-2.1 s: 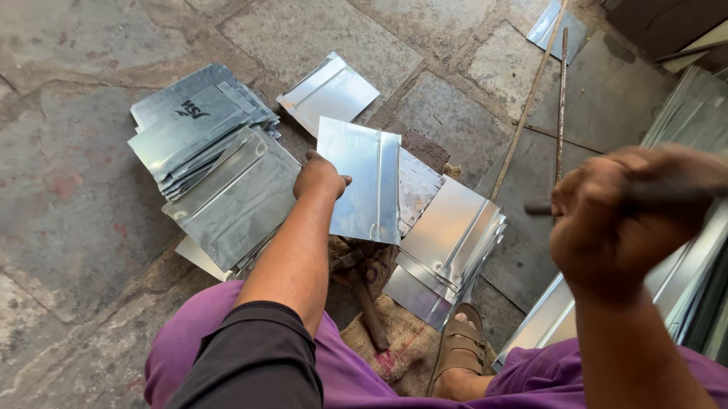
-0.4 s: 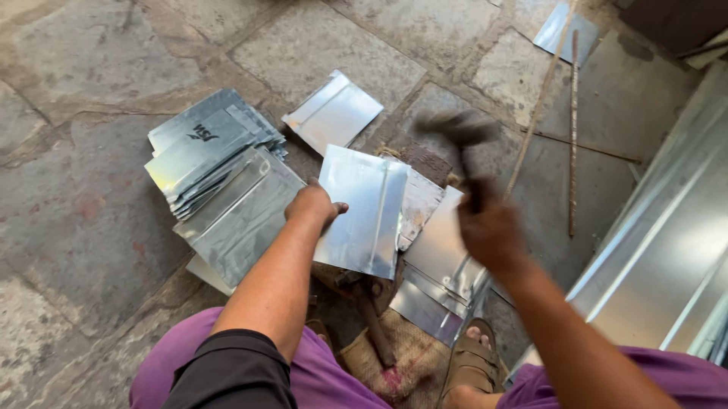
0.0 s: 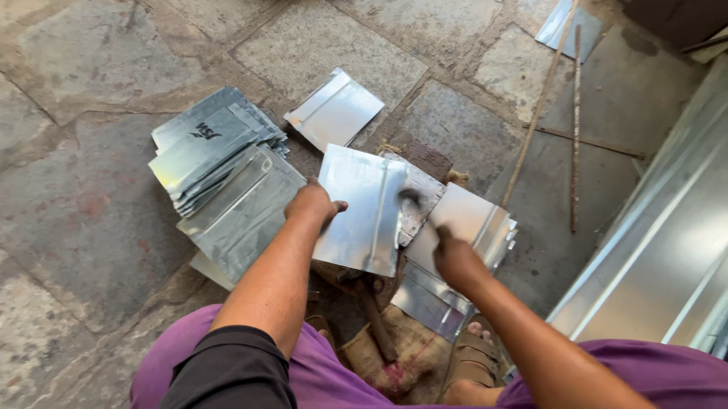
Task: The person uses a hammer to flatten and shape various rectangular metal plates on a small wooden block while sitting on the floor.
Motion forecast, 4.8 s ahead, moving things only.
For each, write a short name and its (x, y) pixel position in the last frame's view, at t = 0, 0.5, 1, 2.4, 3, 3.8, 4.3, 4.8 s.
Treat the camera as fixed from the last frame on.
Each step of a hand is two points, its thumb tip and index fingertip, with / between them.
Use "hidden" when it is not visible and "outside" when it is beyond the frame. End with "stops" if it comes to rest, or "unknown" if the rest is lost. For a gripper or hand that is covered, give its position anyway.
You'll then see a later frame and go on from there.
ball-peen hammer: (422, 212) (586, 242) (673, 139) (583, 217) (569, 170) (440, 187) (529, 146) (544, 86)
shiny rectangular metal plate with a ridge: (361, 209) (363, 216) (361, 223) stops
left hand: (348, 208)/(308, 178) (347, 213)/(311, 189) (346, 219)/(312, 196) (342, 225)/(312, 209) (340, 225)/(313, 184) (347, 239)/(322, 183) stops
right hand: (440, 237)/(442, 223) (486, 209)/(492, 196) (551, 170)/(561, 163) (496, 193)/(502, 197) (486, 180)/(492, 178) (448, 207)/(450, 207) (485, 177)/(488, 164) (509, 160)/(503, 163)

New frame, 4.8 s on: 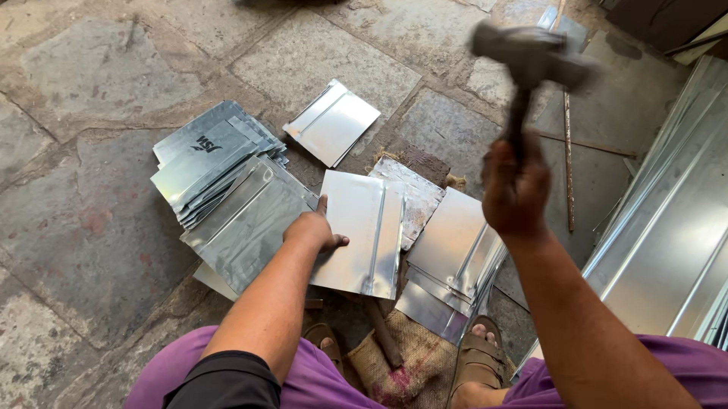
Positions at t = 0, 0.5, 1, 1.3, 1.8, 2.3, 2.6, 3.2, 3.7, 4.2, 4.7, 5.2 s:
ball-peen hammer: (524, 86) (454, 129) (433, 186) (510, 151) (503, 102) (455, 156) (479, 185) (495, 185) (508, 112) (479, 123) (439, 187) (425, 219)
shiny rectangular metal plate with a ridge: (358, 234) (359, 235) (358, 231) (360, 235) (360, 231) (362, 232) (364, 226) (364, 225) (363, 222) (364, 221) stops
left hand: (347, 245)/(317, 193) (348, 245)/(316, 194) (350, 242)/(316, 192) (350, 243)/(317, 193) (351, 240)/(317, 191) (353, 236)/(317, 190) (354, 233)/(317, 189) (354, 231)/(316, 192) (357, 237)/(317, 190) (357, 235)/(317, 190) (357, 230)/(316, 189) (356, 227)/(315, 189)
right hand: (495, 160)/(491, 164) (457, 177)/(457, 184) (438, 206)/(442, 213) (472, 190)/(471, 192) (482, 174)/(484, 179) (464, 196)/(465, 202) (455, 213)/(455, 212) (465, 207)/(465, 208) (479, 183)/(480, 184) (472, 185)/(474, 193) (446, 217)/(449, 222) (437, 233)/(442, 239)

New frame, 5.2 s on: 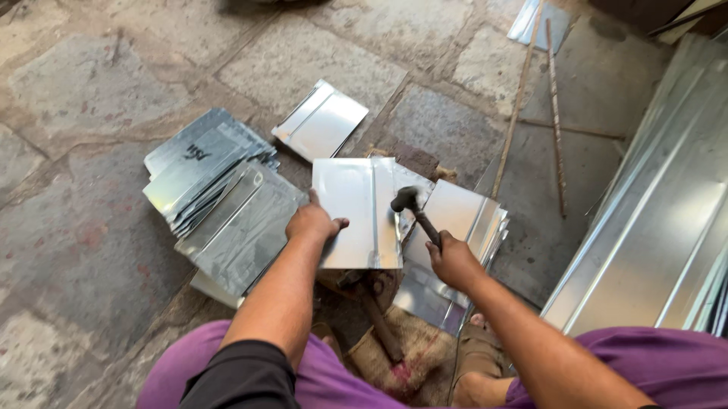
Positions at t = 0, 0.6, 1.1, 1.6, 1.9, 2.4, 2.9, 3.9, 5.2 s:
ball-peen hammer: (416, 212) (411, 209) (518, 172) (495, 106) (414, 207) (429, 197) (539, 115) (428, 168) (452, 129)
right hand: (429, 226)/(434, 232) (429, 230)/(435, 234) (462, 199)/(464, 202) (474, 181)/(482, 183) (429, 228)/(435, 228) (435, 229)/(440, 222) (484, 173)/(490, 160) (438, 196)/(439, 205) (456, 175)/(449, 195)

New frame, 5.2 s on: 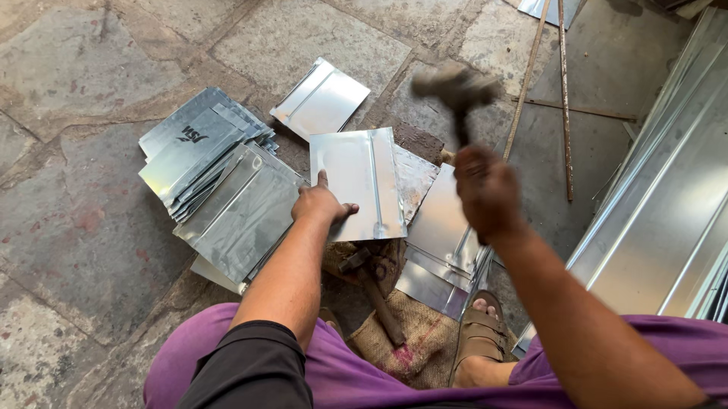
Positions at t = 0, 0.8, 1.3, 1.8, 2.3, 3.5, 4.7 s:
ball-peen hammer: (460, 111) (545, 147) (479, 108) (437, 139) (422, 195) (421, 202) (420, 217)
right hand: (463, 159)/(456, 181) (501, 185)/(479, 182) (478, 168)/(464, 176) (447, 177)/(446, 191) (433, 208)/(438, 225) (431, 209)/(438, 231) (436, 227)/(442, 247)

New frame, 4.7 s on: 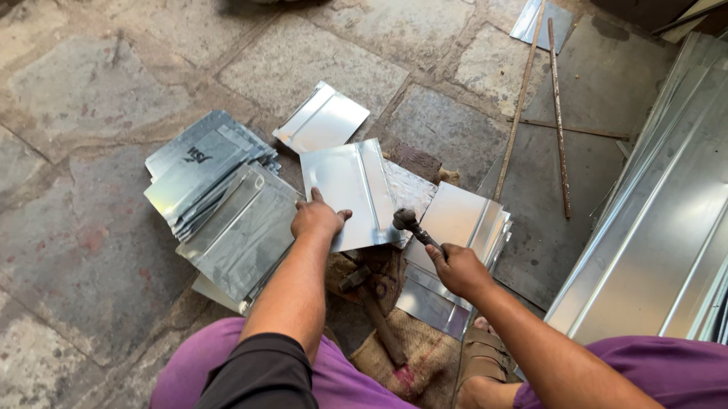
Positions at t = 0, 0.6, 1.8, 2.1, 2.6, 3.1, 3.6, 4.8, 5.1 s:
ball-peen hammer: (416, 231) (424, 224) (551, 166) (506, 146) (458, 164) (423, 212) (405, 238) (400, 225) (501, 200)
shiny rectangular metal plate with a ridge: (350, 195) (353, 197) (384, 197) (371, 199) (365, 192) (367, 199) (365, 195) (367, 206) (370, 207)
left hand: (351, 212)/(309, 186) (352, 213)/(305, 185) (330, 203)/(324, 200) (362, 221)/(337, 234) (349, 199)/(316, 210) (349, 199)/(316, 205) (348, 202)/(316, 207) (351, 208)/(315, 204) (352, 210)/(318, 207)
right hand: (432, 241)/(438, 260) (439, 243)/(446, 266) (547, 176)/(535, 202) (498, 176)/(491, 186) (464, 206)/(469, 206) (430, 231)/(434, 233) (421, 249)/(425, 246) (414, 245)/(419, 246) (451, 221)/(452, 213)

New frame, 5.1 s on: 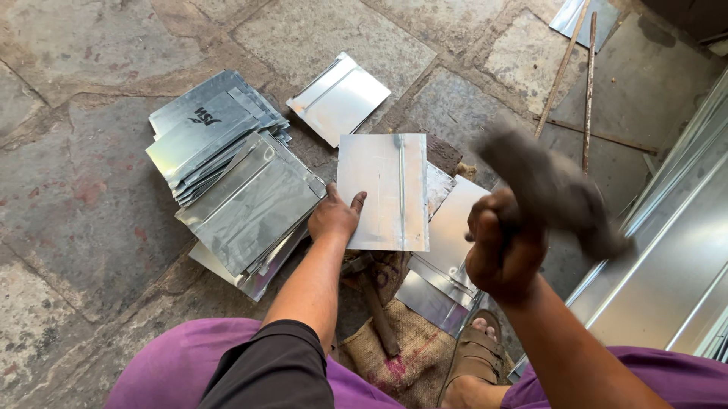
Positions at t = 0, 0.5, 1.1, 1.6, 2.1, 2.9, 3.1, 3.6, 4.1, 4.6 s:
ball-peen hammer: (537, 204) (494, 159) (529, 153) (453, 156) (432, 174) (540, 147) (424, 189) (477, 190) (536, 170) (508, 125)
shiny rectangular metal plate with a ridge: (383, 192) (382, 192) (382, 197) (381, 204) (383, 205) (382, 208) (381, 208) (380, 211) stops
left hand: (365, 194)/(330, 186) (363, 196)/(327, 186) (365, 198)/(328, 186) (365, 204)/(328, 191) (364, 209)/(327, 192) (364, 210)/(328, 196) (363, 211)/(327, 196) (362, 214)/(325, 199) (361, 216)/(326, 201) (361, 220)/(328, 205)
right hand: (477, 220)/(480, 212) (469, 207)/(471, 192) (485, 198)/(485, 200) (453, 199)/(456, 197) (441, 210)/(444, 211) (481, 186)/(482, 188) (434, 214)/(436, 215) (448, 197)/(450, 198) (476, 183)/(477, 184) (471, 173)/(475, 173)

